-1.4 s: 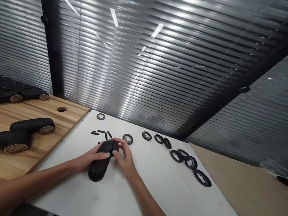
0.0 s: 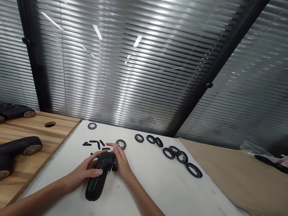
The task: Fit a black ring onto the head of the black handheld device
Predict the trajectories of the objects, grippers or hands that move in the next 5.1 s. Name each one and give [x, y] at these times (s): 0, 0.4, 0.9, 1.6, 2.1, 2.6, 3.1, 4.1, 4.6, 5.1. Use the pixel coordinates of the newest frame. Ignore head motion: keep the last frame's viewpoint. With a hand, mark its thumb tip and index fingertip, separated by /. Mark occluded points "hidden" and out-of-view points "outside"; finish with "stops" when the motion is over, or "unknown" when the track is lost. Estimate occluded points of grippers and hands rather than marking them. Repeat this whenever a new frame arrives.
black handheld device: [99, 175] [95, 161] [97, 163] [95, 163] [95, 162] [94, 162] stops
black ring: [114, 162] [108, 149] stops
left hand: [101, 168]/[107, 150] [98, 149]/[103, 151] [98, 149]/[104, 151] [98, 149]/[105, 156] [98, 149]/[104, 155] [98, 149]/[103, 154] [99, 150]/[103, 153] stops
right hand: [115, 144]/[105, 145] [110, 147]/[106, 143] [109, 145]/[107, 141] [111, 144]/[107, 143] [110, 144]/[107, 146] stops

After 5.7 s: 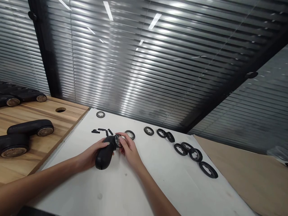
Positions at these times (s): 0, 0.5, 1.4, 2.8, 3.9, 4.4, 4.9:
left hand: [110, 142]/[114, 140] [111, 142]/[114, 140] [112, 143]/[114, 140] [113, 145]/[114, 141] [112, 146]/[114, 141] stops

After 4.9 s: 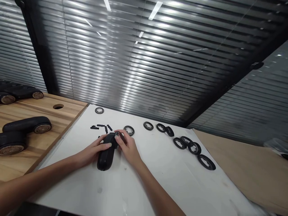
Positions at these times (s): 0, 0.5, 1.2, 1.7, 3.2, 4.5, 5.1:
black handheld device: [107, 152] [109, 153] [109, 155] [110, 159] stops
left hand: [111, 143]/[113, 137] [110, 142]/[113, 135] [111, 147]/[114, 136] [113, 153]/[114, 138] [114, 155]/[115, 139] stops
right hand: [115, 135]/[114, 134] [112, 148]/[114, 132] [111, 142]/[113, 133] [112, 147]/[112, 135] [113, 142]/[111, 135] stops

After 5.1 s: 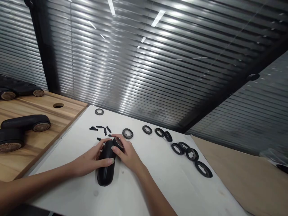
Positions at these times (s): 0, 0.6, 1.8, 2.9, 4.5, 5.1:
black handheld device: [106, 163] [106, 162] [106, 165] [108, 162] [104, 149] [104, 153]
left hand: [112, 160]/[113, 141] [111, 160]/[112, 140] [113, 161]/[114, 142] [114, 158]/[114, 142] [106, 140]/[108, 137] [107, 144]/[112, 140]

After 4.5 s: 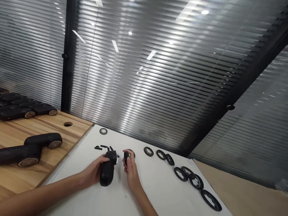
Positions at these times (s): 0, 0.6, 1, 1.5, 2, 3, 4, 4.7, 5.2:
black handheld device: [108, 169] [107, 173] [107, 180] [102, 175] [96, 175] [105, 175] [98, 171] [102, 191] [108, 180]
black ring: hidden [122, 163] [120, 166] [115, 162] [115, 168] [114, 161] [112, 165] [117, 173] [115, 165]
left hand: [111, 159]/[111, 157] [112, 163]/[114, 160] [114, 169]/[113, 160] [109, 161]/[110, 171] [106, 160]/[108, 178] [110, 157]/[112, 158] [110, 157]/[109, 172] [110, 165]/[109, 173] [111, 157]/[111, 166]

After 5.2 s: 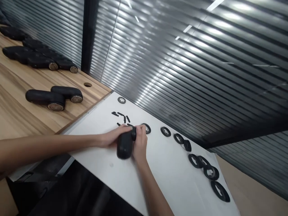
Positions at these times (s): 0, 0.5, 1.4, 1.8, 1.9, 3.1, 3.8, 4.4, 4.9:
black handheld device: [125, 143] [121, 137] [124, 148] [123, 145] [119, 138] [120, 142] [120, 137] [118, 128] [117, 131]
black ring: [134, 133] [131, 126] [136, 137] [136, 135] [132, 130] [132, 134] [131, 133] [125, 123] [128, 125]
left hand: [131, 126]/[130, 133] [127, 120]/[127, 131] [137, 133]/[135, 134] [132, 127]/[131, 132] [127, 122]/[128, 134] [126, 131]/[129, 131] [123, 129]/[126, 133] [119, 120]/[123, 126] [121, 124]/[124, 129]
right hand: [138, 127]/[134, 130] [131, 128]/[132, 120] [140, 133]/[136, 132] [141, 129]/[133, 130] [138, 129]/[131, 125] [148, 130]/[138, 132] [128, 141]/[128, 145] [115, 154]/[123, 152] [123, 145]/[124, 145]

